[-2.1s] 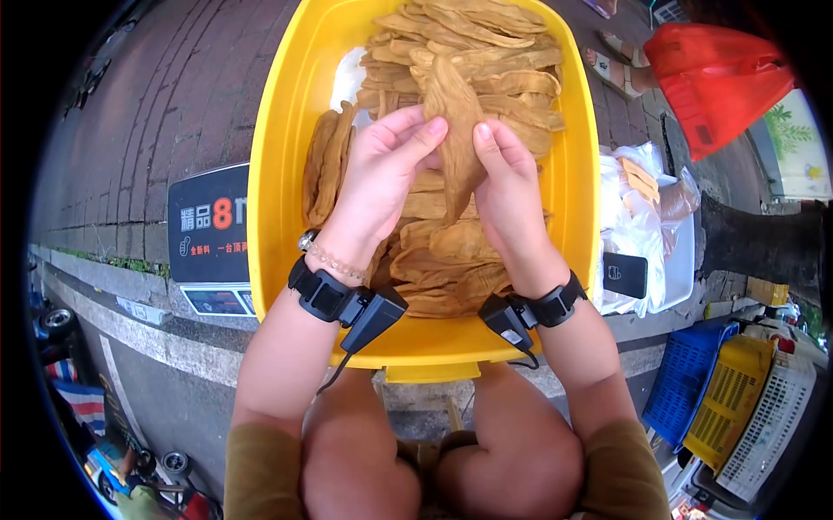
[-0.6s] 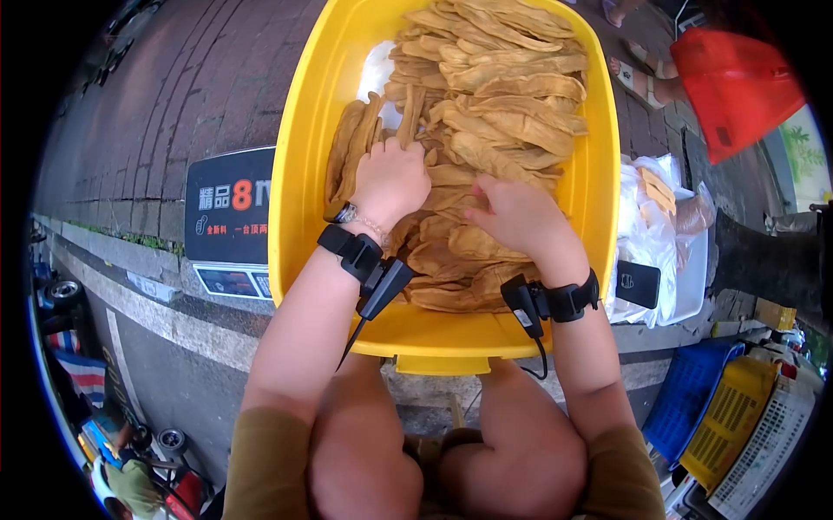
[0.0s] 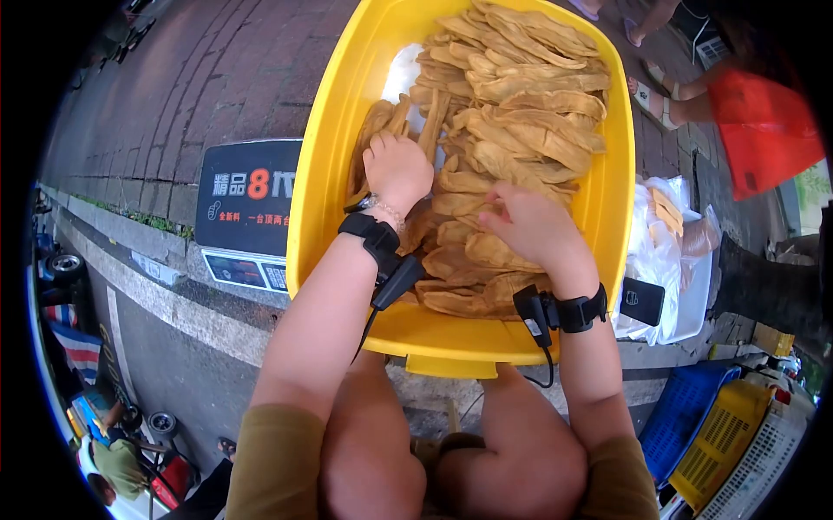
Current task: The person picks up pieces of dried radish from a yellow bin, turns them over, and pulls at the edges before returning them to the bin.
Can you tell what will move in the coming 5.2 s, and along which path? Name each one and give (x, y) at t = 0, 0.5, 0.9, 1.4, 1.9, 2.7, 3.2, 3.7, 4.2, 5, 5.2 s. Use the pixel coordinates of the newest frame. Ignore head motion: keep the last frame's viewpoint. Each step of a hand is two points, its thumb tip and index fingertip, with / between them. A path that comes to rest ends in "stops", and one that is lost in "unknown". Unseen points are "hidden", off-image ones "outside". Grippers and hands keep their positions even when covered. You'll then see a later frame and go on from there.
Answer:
long dried radish slice: hidden (508, 134) (506, 117) (483, 115) (466, 108) (467, 114) (461, 111) (529, 96) (526, 150) (519, 151) (512, 151)
left hand: (413, 153)/(400, 142) (488, 136)/(496, 107) (501, 125)/(520, 117) (465, 94)/(486, 76) (466, 87)/(459, 65) (470, 101)/(458, 89) (467, 96)/(448, 81) (522, 144)/(508, 109) (518, 132)/(507, 125) (513, 123)/(510, 113) (502, 113)/(504, 119)
right hand: (487, 214)/(501, 204) (518, 148)/(526, 145) (511, 157)/(514, 122) (509, 161)/(503, 150) (492, 173)/(503, 124) (505, 165)/(507, 161) (614, 140)/(594, 151) (561, 127)/(597, 98) (536, 136)/(533, 121) (534, 141)/(525, 131) (529, 142)/(521, 132)

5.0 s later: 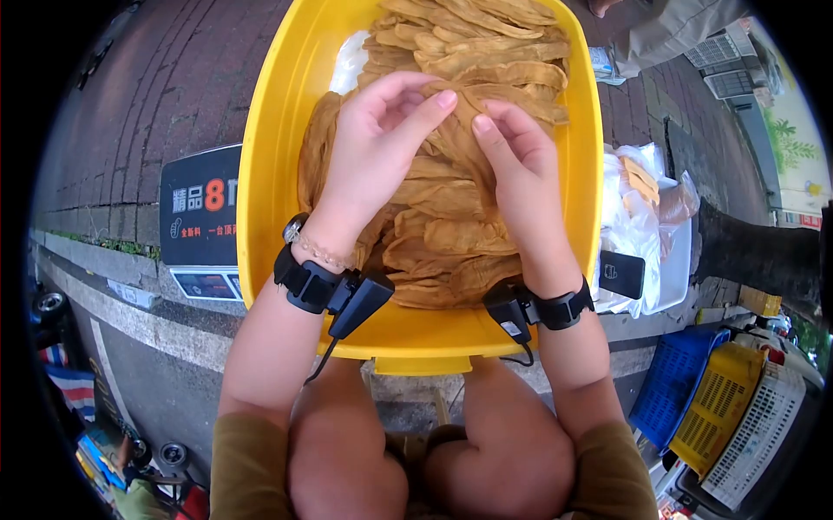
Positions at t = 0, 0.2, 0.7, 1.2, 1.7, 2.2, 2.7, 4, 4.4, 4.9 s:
long dried radish slice: (463, 127) (455, 128) (446, 120) (457, 130) (463, 122) (464, 126) (471, 126) (485, 118) (469, 122) (466, 133)
left hand: (452, 97)/(451, 87) (438, 87)/(443, 93) (440, 88)/(428, 105) (461, 107)/(440, 115) (458, 98)/(455, 98) (467, 113)/(458, 109) (477, 128)/(461, 119) (456, 113)/(460, 94) (447, 117)/(444, 108) (440, 133)/(429, 124)
right hand: (480, 114)/(470, 105) (474, 116)/(466, 107) (471, 132)/(478, 121) (480, 137)/(489, 137) (483, 138)/(494, 132) (481, 142)/(491, 142) (478, 145)/(495, 150) (482, 126)/(489, 106) (470, 137)/(477, 113) (468, 146)/(474, 123)

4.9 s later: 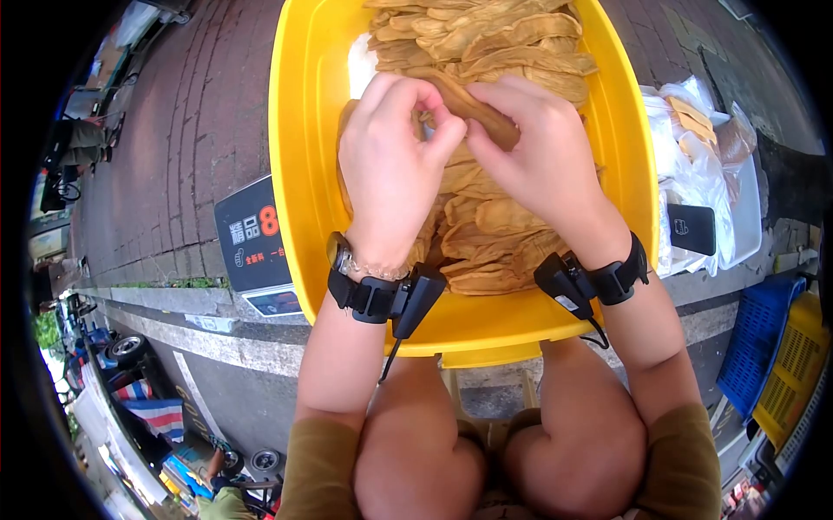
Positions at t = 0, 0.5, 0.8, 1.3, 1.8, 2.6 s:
long dried radish slice: (474, 109) (484, 97) (484, 94) (475, 100) (476, 107) (487, 97)
left hand: (448, 116)/(432, 110) (439, 111)/(424, 108) (456, 106)/(447, 89) (450, 108)/(442, 103) (443, 112)/(438, 105) (444, 89)/(454, 80)
right hand: (480, 122)/(479, 96) (495, 112)/(500, 83) (494, 109)/(499, 78) (481, 120)/(488, 94) (481, 123)/(481, 99) (485, 101)/(494, 88)

